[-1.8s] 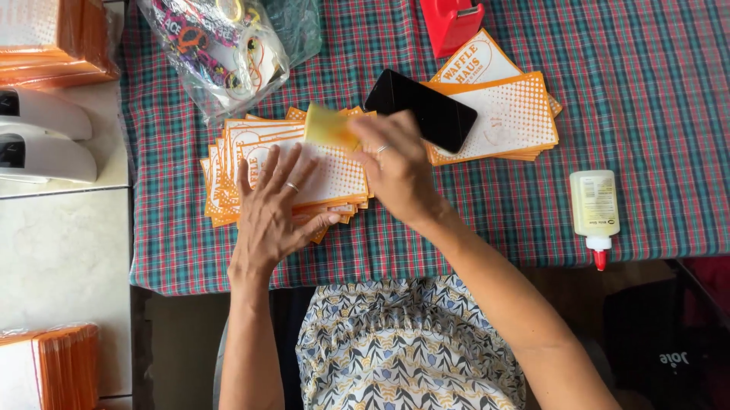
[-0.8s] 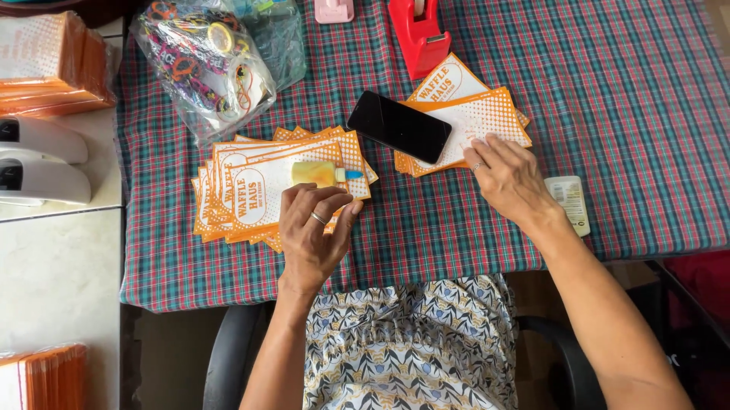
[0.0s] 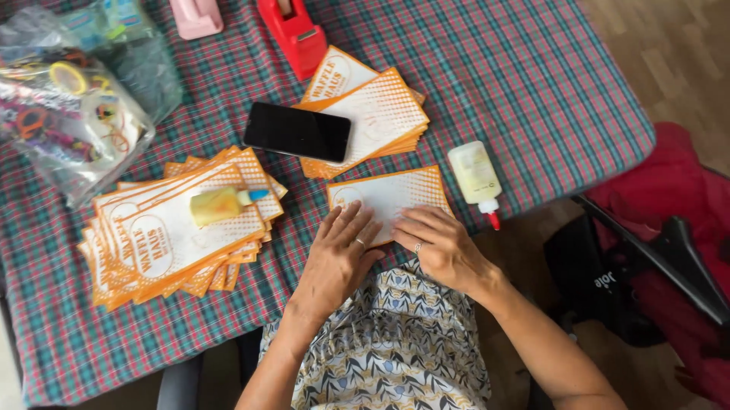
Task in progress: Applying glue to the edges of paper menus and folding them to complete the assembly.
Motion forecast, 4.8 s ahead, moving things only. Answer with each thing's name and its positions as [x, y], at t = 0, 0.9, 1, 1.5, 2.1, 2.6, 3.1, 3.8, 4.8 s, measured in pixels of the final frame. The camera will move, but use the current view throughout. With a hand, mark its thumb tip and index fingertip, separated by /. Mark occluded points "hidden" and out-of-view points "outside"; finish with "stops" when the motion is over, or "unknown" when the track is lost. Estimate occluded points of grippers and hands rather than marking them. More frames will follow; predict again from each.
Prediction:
large pale glue bottle with red tip: [476, 179] [476, 179] [476, 179] [476, 179] [498, 172] [463, 182] [454, 169] [461, 216] [476, 182]
orange and white folded paper menu: [389, 204] [386, 214] [385, 213] [372, 216] [362, 213] [357, 207] [358, 212] [354, 205] [367, 219]
left hand: [383, 248]/[378, 225] [376, 229]/[367, 235] [372, 222]/[366, 230] [404, 251]/[426, 230] [397, 225]/[381, 186] [400, 229]/[381, 181] [407, 238]/[381, 182] [394, 223]/[380, 182] [412, 299]/[411, 304]
right hand: [418, 231]/[389, 231] [472, 205]/[459, 210] [458, 212]/[438, 217] [428, 213]/[402, 196] [467, 185]/[489, 160] [446, 194]/[469, 170] [440, 179]/[460, 157] [448, 227]/[465, 207] [476, 172]/[486, 143]

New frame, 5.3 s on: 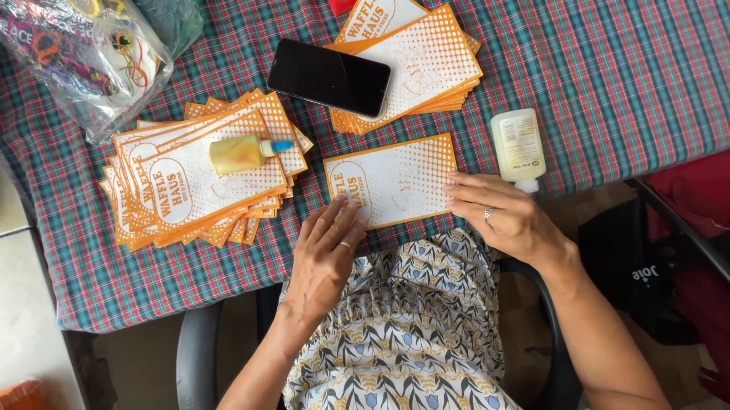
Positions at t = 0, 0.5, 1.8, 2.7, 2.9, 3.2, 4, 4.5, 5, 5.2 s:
orange and white folded paper menu: [394, 182] [392, 180] [392, 183] [444, 228] [439, 238] [434, 237] [429, 232] [428, 230] [410, 166] [400, 176]
left hand: [361, 228]/[364, 224] [360, 224]/[361, 213] [377, 192]/[372, 161] [386, 229]/[389, 215] [377, 235]/[372, 226] [372, 232]/[369, 225] [365, 226]/[364, 217] [363, 219]/[361, 218] [340, 214]/[342, 205] [349, 234]/[347, 215]
right hand: [455, 206]/[446, 206] [454, 204]/[444, 199] [455, 214]/[442, 144] [506, 215]/[509, 197] [505, 216]/[509, 201] [500, 220]/[506, 203] [504, 206]/[514, 192] [504, 203]/[512, 188] [491, 206]/[477, 204] [459, 211]/[455, 208]

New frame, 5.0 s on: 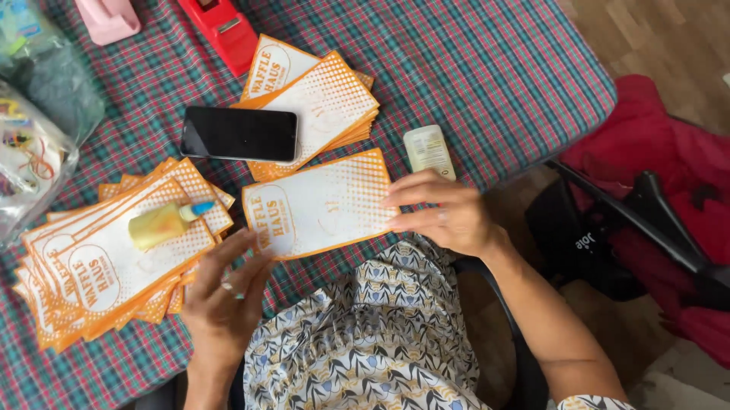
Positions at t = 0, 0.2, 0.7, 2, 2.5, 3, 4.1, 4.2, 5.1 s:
small yellow glue bottle with blue tip: [165, 223] [165, 223] [165, 223] [165, 223] [165, 223] [165, 223] [168, 174] [168, 160] [177, 220]
orange and white folded paper menu: [319, 205] [323, 213] [325, 213] [321, 224] [327, 218] [326, 218] [104, 244] [132, 242] [129, 249]
left hand: [269, 262]/[267, 254] [289, 278]/[282, 260] [366, 274]/[346, 240] [354, 213]/[350, 192] [292, 224]/[270, 228] [312, 233]/[241, 205] [132, 269]/[110, 243] [188, 276]/[126, 240] [196, 245]/[163, 234]
right hand: [401, 225]/[389, 226] [383, 233]/[378, 231] [380, 238]/[370, 229] [369, 230]/[356, 181] [374, 238]/[359, 181] [399, 238]/[354, 174] [189, 187]/[196, 169] [194, 179]/[200, 155] [347, 134]/[334, 133]

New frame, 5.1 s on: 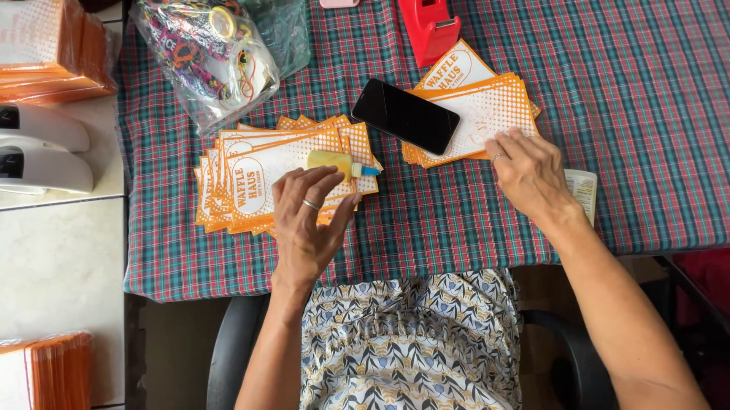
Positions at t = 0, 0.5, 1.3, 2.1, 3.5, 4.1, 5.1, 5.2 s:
large pale glue bottle with red tip: [579, 199] [579, 199] [579, 199] [579, 199] [579, 199] [570, 213] [564, 186] [577, 186]
orange and white folded paper menu: [476, 120] [469, 206] [455, 218] [454, 215] [446, 212] [436, 204] [431, 189] [430, 187]
left hand: [359, 195]/[345, 176] [394, 210]/[393, 198] [450, 237]/[450, 216] [442, 254]/[443, 248] [434, 226]/[427, 226] [471, 225]/[471, 191] [471, 234]/[475, 181] [473, 232]/[476, 180]
right hand: [499, 151]/[486, 146] [502, 242]/[483, 238] [564, 239]/[550, 223] [546, 232]/[540, 225] [508, 231]/[483, 228] [553, 217]/[582, 186] [539, 197]/[573, 177] [551, 197]/[579, 177]

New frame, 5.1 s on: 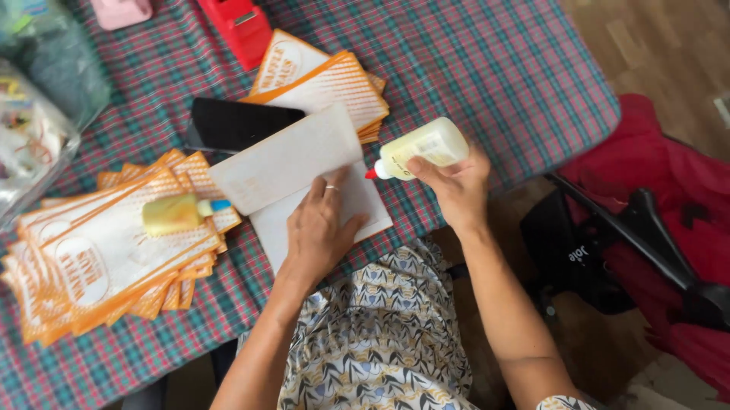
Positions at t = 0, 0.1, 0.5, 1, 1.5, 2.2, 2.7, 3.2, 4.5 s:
large pale glue bottle with red tip: [420, 150] [425, 149] [433, 155] [419, 150] [416, 165] [429, 187] [433, 202] [343, 247] [414, 164]
orange and white folded paper menu: [307, 191] [305, 189] [307, 189] [307, 189] [307, 189] [307, 192] [309, 192] [302, 190] [314, 217]
left hand: [360, 222]/[343, 170] [361, 220]/[344, 169] [361, 220]/[343, 170] [362, 219]/[342, 169] [362, 218]/[342, 168] [367, 224]/[340, 167] [349, 213]/[343, 173] [331, 192]/[331, 224] [288, 268]/[287, 262]
right hand: [403, 167]/[426, 138] [407, 167]/[425, 139] [427, 165]/[442, 134] [406, 162]/[432, 130] [403, 175]/[425, 147] [421, 198]/[436, 168] [427, 212]/[444, 184] [337, 256]/[345, 237] [374, 225]/[366, 228]

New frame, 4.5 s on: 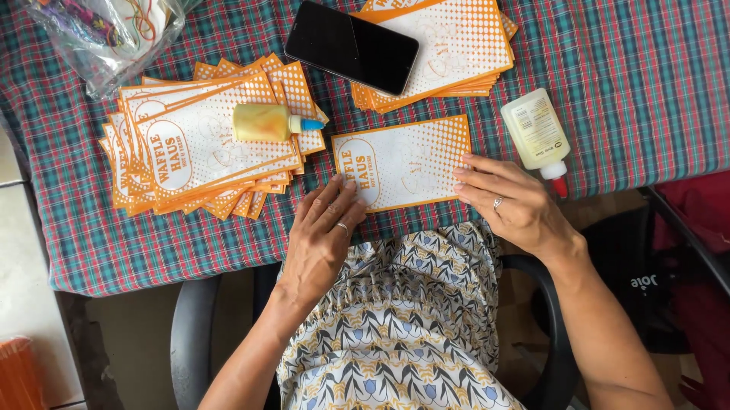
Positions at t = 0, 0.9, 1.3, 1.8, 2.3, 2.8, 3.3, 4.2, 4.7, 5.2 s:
small yellow glue bottle with blue tip: [270, 123] [270, 123] [270, 123] [270, 123] [270, 123] [270, 123] [270, 123] [270, 123] [288, 110] [259, 133]
orange and white folded paper menu: [403, 164] [404, 163] [404, 165] [405, 165] [404, 165] [405, 169] [407, 166] [405, 229] [179, 130] [204, 141]
left hand: [363, 211]/[363, 204] [359, 211]/[361, 194] [357, 212]/[358, 190] [405, 209]/[415, 193] [402, 210]/[414, 196] [425, 191]/[431, 141] [353, 167]/[338, 139] [390, 256]/[419, 210] [164, 166]/[182, 121] [246, 170]/[195, 155]
right hand: [464, 190]/[454, 191] [461, 193]/[453, 182] [467, 201]/[459, 128] [473, 201]/[458, 130] [469, 195]/[454, 158] [478, 195]/[453, 134] [477, 201]/[456, 126] [438, 101]/[432, 64] [306, 116]/[309, 103] [346, 96]/[341, 76]

